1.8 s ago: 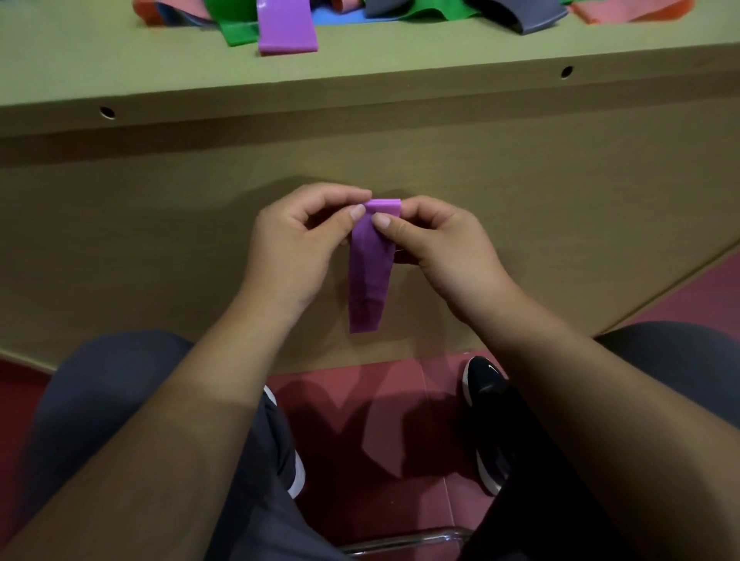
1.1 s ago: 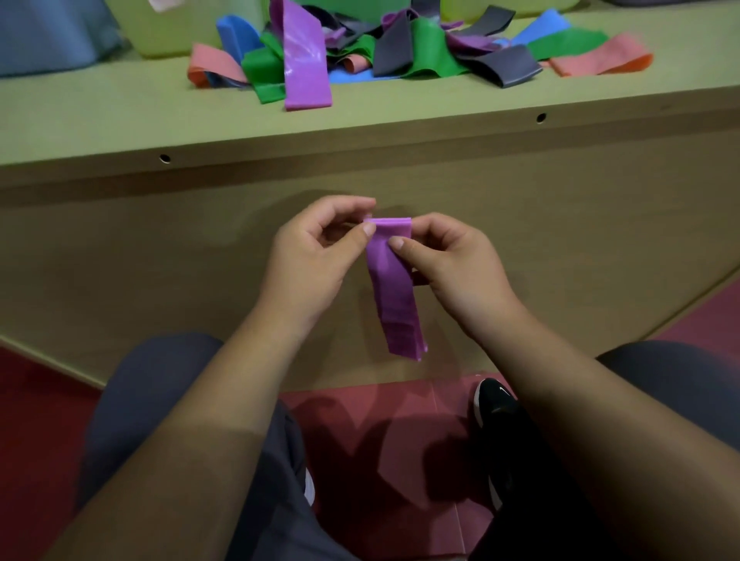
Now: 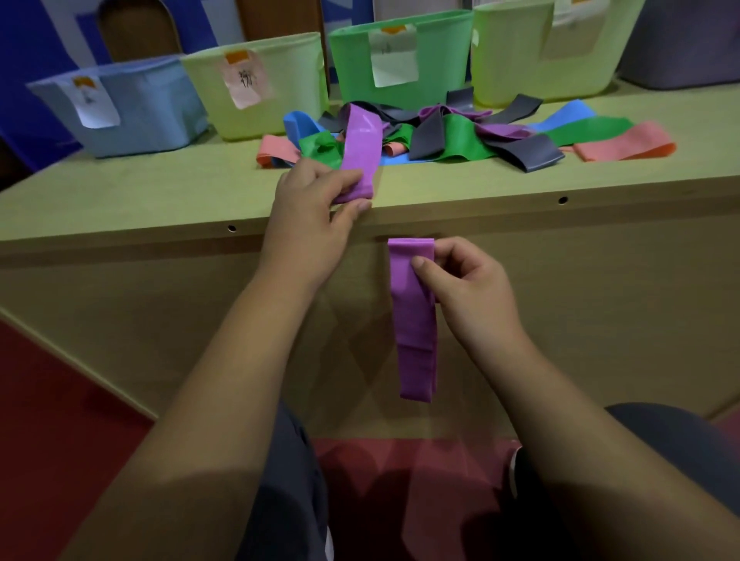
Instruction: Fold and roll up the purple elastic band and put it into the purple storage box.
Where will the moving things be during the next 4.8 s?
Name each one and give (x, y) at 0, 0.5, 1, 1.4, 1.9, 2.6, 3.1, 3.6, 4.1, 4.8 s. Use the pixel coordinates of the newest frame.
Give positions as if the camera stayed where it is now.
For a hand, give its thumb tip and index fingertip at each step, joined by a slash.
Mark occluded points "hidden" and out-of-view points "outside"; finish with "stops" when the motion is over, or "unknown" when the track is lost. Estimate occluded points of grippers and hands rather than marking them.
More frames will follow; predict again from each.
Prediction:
purple elastic band bundle: (414, 317) (416, 315) (430, 345) (432, 364) (445, 388) (413, 372) (413, 373) (417, 364) (426, 377) (431, 375)
purple elastic band: (362, 150) (364, 168) (412, 250) (403, 300) (382, 324) (391, 391) (396, 404) (382, 386) (387, 371) (392, 345)
left hand: (362, 202)/(356, 173) (361, 203)/(354, 190) (376, 291)/(386, 269) (362, 300)/(376, 297) (355, 302)/(382, 313) (391, 309)/(396, 325) (391, 317)/(395, 334) (388, 323)/(392, 328) (378, 305)/(380, 319) (377, 303)/(376, 308)
right hand: (418, 263)/(419, 267) (416, 271)/(415, 272) (428, 299)/(416, 303) (424, 321)/(419, 333) (443, 327)/(440, 344) (413, 333)/(404, 326) (403, 333)/(401, 328) (404, 332)/(409, 334) (417, 340)/(419, 339) (430, 347)/(435, 348)

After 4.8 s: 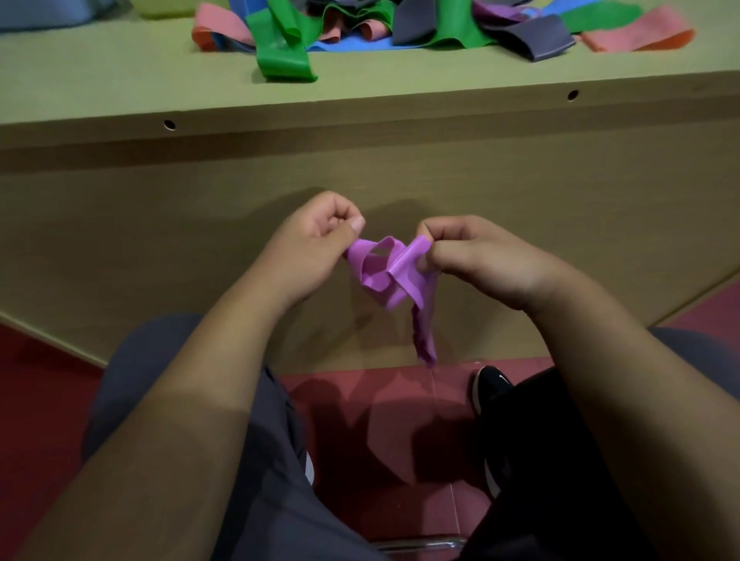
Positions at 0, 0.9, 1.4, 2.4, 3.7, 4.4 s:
purple elastic band bundle: (422, 296) (436, 312) (441, 296) (450, 338) (414, 317) (408, 322)
purple elastic band: (375, 271) (357, 305) (364, 298) (349, 334) (386, 315) (364, 302)
left hand: (359, 222)/(358, 228) (363, 265)/(332, 281) (348, 288)/(359, 289) (355, 316)/(306, 327) (373, 266)/(374, 265) (369, 262)/(371, 260)
right hand: (421, 267)/(426, 268) (419, 286)/(420, 293) (433, 260)/(426, 269) (427, 318)/(432, 324) (404, 289)/(407, 287) (394, 291)/(393, 289)

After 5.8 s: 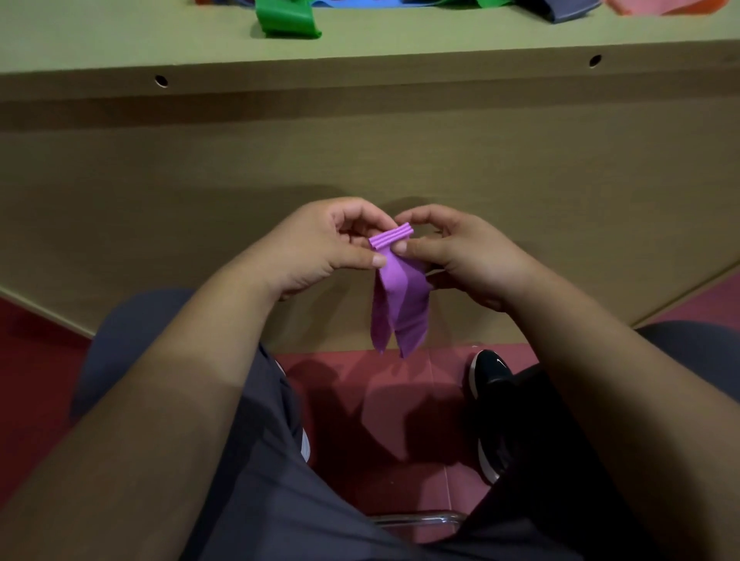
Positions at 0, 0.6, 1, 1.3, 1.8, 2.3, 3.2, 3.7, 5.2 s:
purple elastic band bundle: (406, 289) (396, 257) (410, 254) (413, 223) (486, 190) (578, 137) (582, 153) (531, 212) (452, 241)
purple elastic band: outside outside outside outside outside outside outside (403, 48) (408, 237)
left hand: (378, 269)/(389, 233) (381, 231)/(382, 198) (390, 213)/(391, 198) (397, 188)/(404, 170) (456, 115)/(473, 87) outside outside (371, 19)/outside (401, 188)/(396, 177)
right hand: (395, 249)/(395, 233) (405, 225)/(410, 221) (419, 203)/(424, 200) (432, 187)/(430, 172) (502, 117)/(500, 111) (610, 70)/(605, 73) (610, 84)/(610, 84) (526, 152)/(527, 161) (441, 196)/(449, 198)

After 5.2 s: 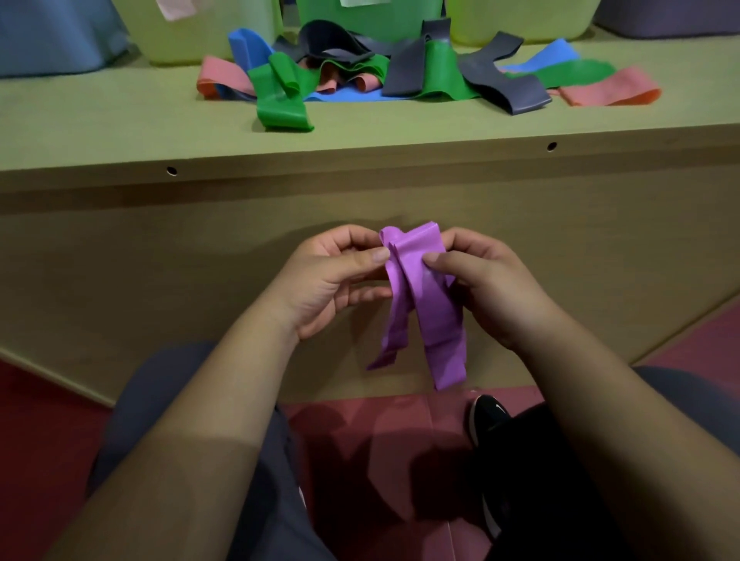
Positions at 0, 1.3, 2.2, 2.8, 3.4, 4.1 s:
purple elastic band bundle: (437, 303) (445, 338) (461, 331) (476, 377) (429, 341) (413, 341)
purple elastic band: (397, 298) (371, 325) (383, 316) (375, 377) (393, 356) (379, 342)
left hand: (388, 257)/(383, 247) (380, 320)/(390, 287) (381, 280)/(371, 295) (392, 367)/(332, 369) (382, 308)/(385, 313) (371, 301)/(375, 283)
right hand: (425, 262)/(432, 265) (449, 300)/(422, 297) (451, 289)/(438, 286) (436, 358)/(440, 363) (421, 313)/(405, 313) (413, 313)/(410, 317)

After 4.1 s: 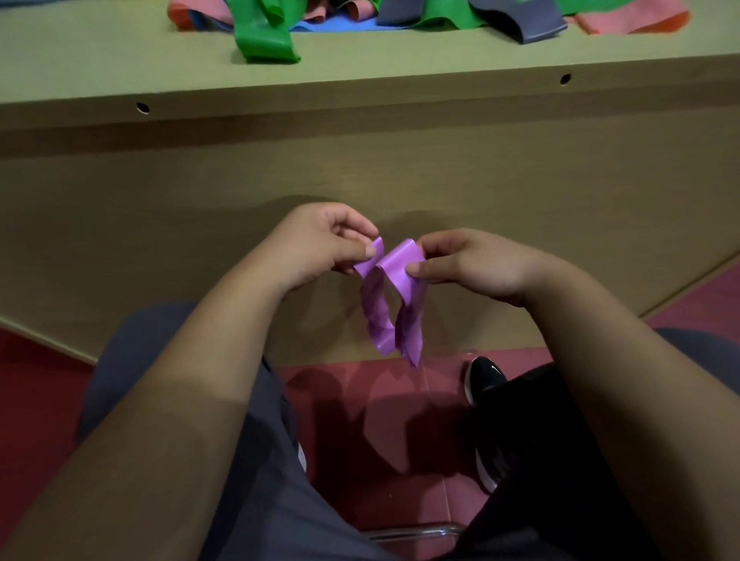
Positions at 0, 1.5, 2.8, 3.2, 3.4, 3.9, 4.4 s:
purple elastic band bundle: (409, 298) (412, 299) (404, 265) (393, 256) (405, 248) (411, 246) (412, 238)
left hand: (366, 258)/(370, 238) (383, 244)/(387, 234) (390, 220)/(391, 201) (386, 213)/(393, 194) (386, 219)/(386, 195) (394, 236)/(395, 217) (400, 234)/(386, 220)
right hand: (409, 269)/(406, 274) (400, 264)/(410, 272) (411, 219)/(403, 204) (416, 216)/(410, 200) (417, 214)/(411, 201) (431, 201)/(426, 187) (434, 195)/(430, 184)

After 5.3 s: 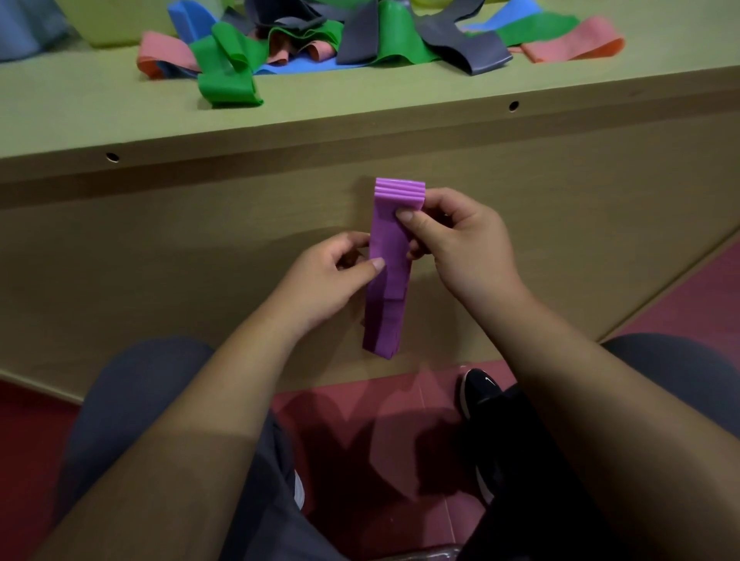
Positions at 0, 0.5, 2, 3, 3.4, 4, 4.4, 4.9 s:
purple elastic band bundle: (390, 267) (385, 264) (391, 272) (379, 299) (375, 298) (380, 296) (387, 300) (392, 297)
left hand: (384, 263)/(386, 244) (379, 271)/(377, 248) (381, 284)/(381, 268) (357, 228)/(366, 228) (362, 240)/(366, 232) (372, 242)/(369, 232) (369, 228)/(376, 235) (366, 232)/(378, 250)
right hand: (407, 217)/(404, 207) (406, 219)/(402, 208) (402, 221)/(399, 216) (380, 249)/(378, 241) (377, 251)/(375, 249) (385, 227)/(384, 247) stops

